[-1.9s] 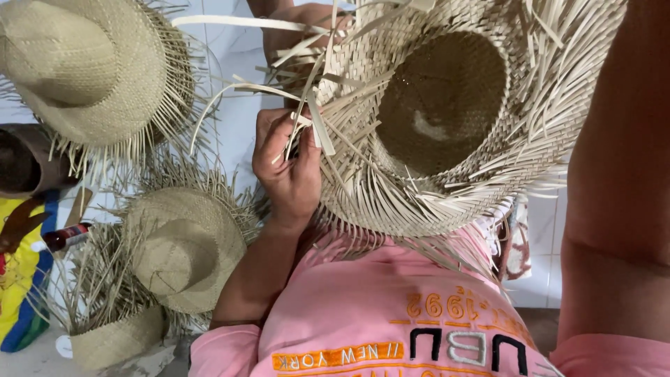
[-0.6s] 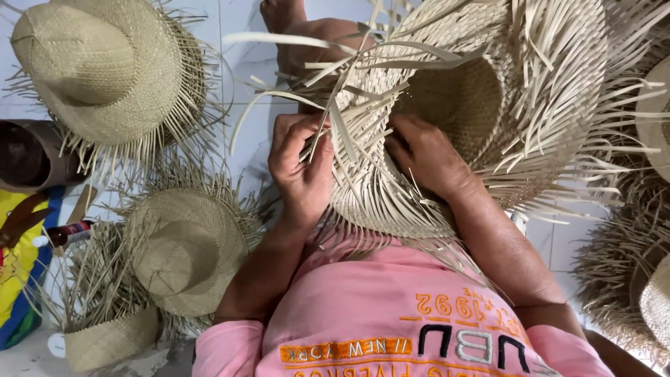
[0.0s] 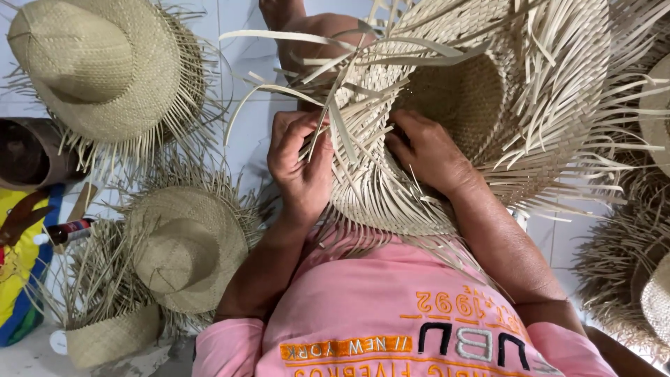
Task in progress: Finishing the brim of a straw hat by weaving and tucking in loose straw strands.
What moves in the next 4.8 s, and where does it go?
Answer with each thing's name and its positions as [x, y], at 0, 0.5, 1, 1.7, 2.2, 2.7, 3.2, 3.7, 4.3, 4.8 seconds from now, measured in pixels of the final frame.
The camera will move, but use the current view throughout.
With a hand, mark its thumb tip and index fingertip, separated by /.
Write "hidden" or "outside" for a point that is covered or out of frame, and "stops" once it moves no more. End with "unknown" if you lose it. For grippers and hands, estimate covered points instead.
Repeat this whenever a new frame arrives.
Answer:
unfinished straw hat with long loose brim strands: [448, 107] [453, 110] [456, 111] [452, 123] [454, 120] [457, 120] [459, 131] [448, 127] stops
left hand: [332, 124]/[334, 123] [333, 134]/[328, 129] [338, 135]/[330, 131] [339, 140]/[327, 130] [344, 141]/[343, 124] [340, 142]/[346, 122] [335, 139]/[341, 136] [313, 150]/[325, 143] [318, 155]/[327, 144] [327, 153]/[326, 149]
right hand: [388, 138]/[388, 121] [393, 143]/[393, 125] [401, 156]/[406, 146] [361, 151]/[352, 128] [358, 147]/[355, 125] [360, 148]/[351, 119] [316, 216]/[304, 203] [334, 176]/[333, 173] [346, 154]/[348, 139] [373, 127]/[375, 127]

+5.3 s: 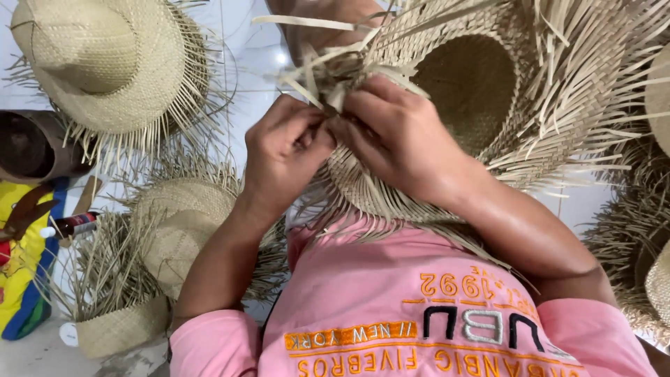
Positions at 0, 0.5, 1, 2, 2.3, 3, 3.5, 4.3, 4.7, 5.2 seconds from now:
left hand: [331, 135]/[333, 117] [335, 131]/[336, 120] [333, 122]/[333, 123] [329, 122]/[326, 109] [336, 121]/[335, 110] [341, 114]/[337, 126] [337, 112]/[338, 101] [347, 102]/[322, 71] [338, 102]/[305, 73] [350, 91]/[346, 107]
right hand: [342, 126]/[344, 119] [349, 157]/[340, 140] [350, 143]/[354, 148] [346, 125]/[338, 108] [350, 142]/[344, 125] [361, 130]/[370, 143] [399, 119]/[378, 115] [352, 91]/[344, 76] [369, 137]/[365, 129] [390, 196]/[387, 210]

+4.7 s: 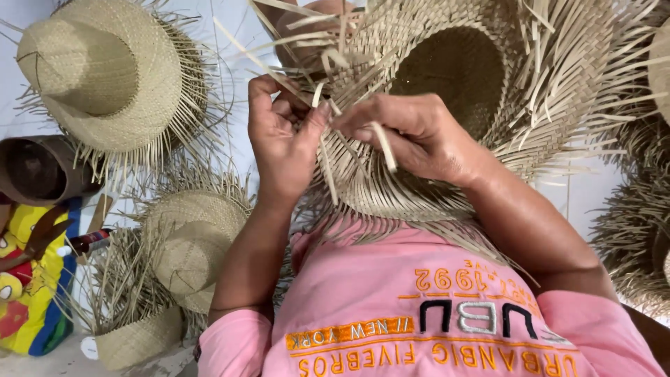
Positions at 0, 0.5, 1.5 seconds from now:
left hand: [325, 109]/[289, 84] [334, 97]/[333, 112] [329, 104]/[315, 106]
right hand: [356, 140]/[351, 132] [378, 197]/[377, 211] [337, 149]/[336, 130]

